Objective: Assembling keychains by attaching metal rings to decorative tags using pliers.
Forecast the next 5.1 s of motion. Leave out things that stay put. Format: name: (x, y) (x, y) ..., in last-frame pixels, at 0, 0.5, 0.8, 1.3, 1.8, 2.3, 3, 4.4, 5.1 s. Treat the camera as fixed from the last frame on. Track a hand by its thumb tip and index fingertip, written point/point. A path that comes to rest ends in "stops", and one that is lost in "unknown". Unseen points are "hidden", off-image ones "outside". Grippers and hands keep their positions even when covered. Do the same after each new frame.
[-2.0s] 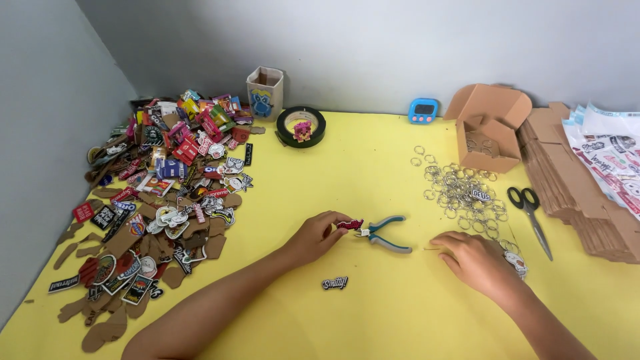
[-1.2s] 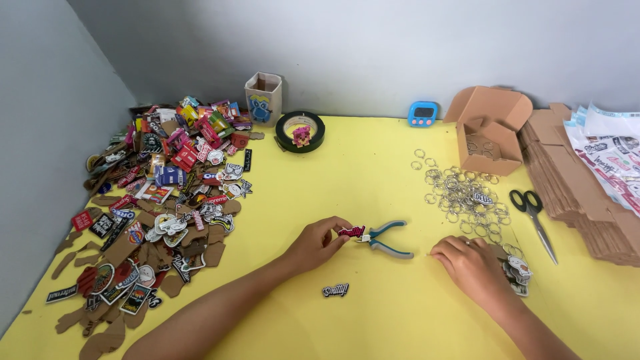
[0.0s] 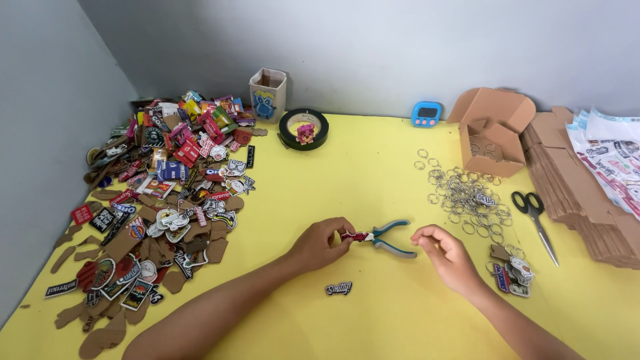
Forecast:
red cardboard-backed tag: (353, 236) (352, 235) (354, 236) (365, 250) (362, 247) (357, 241) stops
thin metal pin: (414, 243) (364, 235) (367, 232) (375, 244) (373, 241) hidden hidden hidden hidden
left hand: (349, 244)/(353, 237) (347, 245)/(347, 241) (348, 244)/(349, 240) (360, 256)/(367, 250) (363, 247)/(363, 250) (363, 247)/(355, 247) (360, 245)/(357, 246) stops
right hand: (421, 240)/(412, 238) (370, 238)/(368, 235) (372, 236)/(373, 234) (375, 236)/(376, 236) (374, 238)/(375, 237) (368, 246)/(373, 248) (372, 241)/(376, 244) (373, 242)/(376, 247) (368, 245)/(373, 250)

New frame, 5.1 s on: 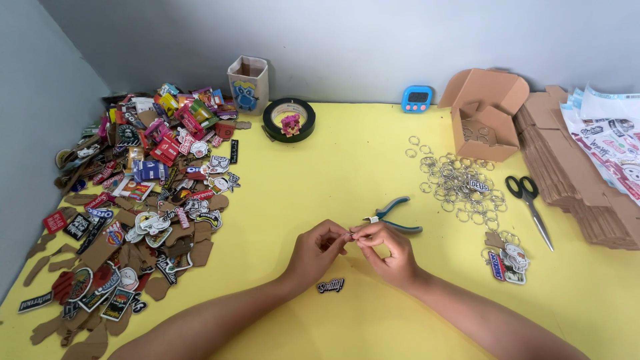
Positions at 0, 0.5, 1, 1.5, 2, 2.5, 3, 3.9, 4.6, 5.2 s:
right hand: (358, 241)/(362, 246) (358, 239)/(362, 244) (360, 239)/(363, 245) (360, 240)/(364, 247) (355, 240)/(360, 248) (352, 240)/(361, 249) (350, 242)/(360, 251) (356, 234)/(357, 228) (356, 245)/(357, 242) (355, 242)/(355, 242)

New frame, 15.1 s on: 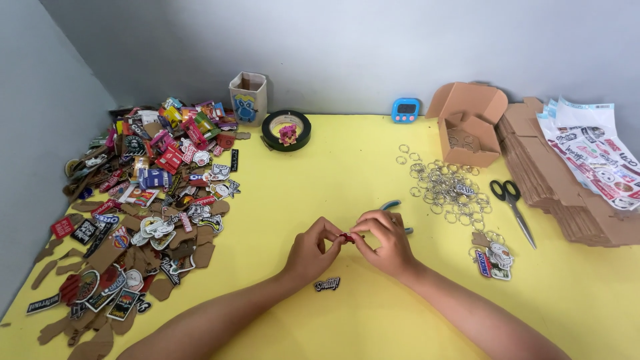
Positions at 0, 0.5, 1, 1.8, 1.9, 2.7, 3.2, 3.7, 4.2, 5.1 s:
left hand: (340, 242)/(339, 237) (339, 241)/(337, 237) (339, 242)/(338, 237) (339, 237)/(337, 234) (337, 235)/(335, 232) (327, 223)/(345, 224) (334, 228)/(337, 222) (334, 232)/(336, 228) (334, 232)/(336, 229) (341, 233)/(335, 238)
right hand: (353, 234)/(354, 233) (353, 236)/(357, 238) (350, 239)/(354, 239) (355, 234)/(356, 234) (358, 233)/(358, 234) (346, 252)/(346, 251) (359, 235)/(360, 234) (361, 230)/(362, 232) (361, 231)/(363, 233) (354, 233)/(362, 247)

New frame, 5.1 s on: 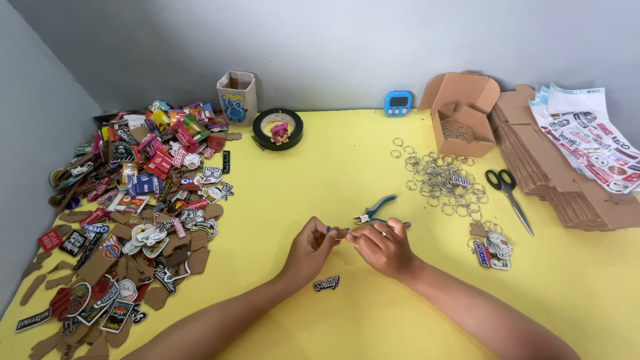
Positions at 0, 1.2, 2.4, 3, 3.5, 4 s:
right hand: (350, 231)/(360, 245) (352, 228)/(355, 227) (354, 229)/(354, 226) (349, 233)/(350, 230) (353, 231)/(355, 229) (355, 243)/(359, 238)

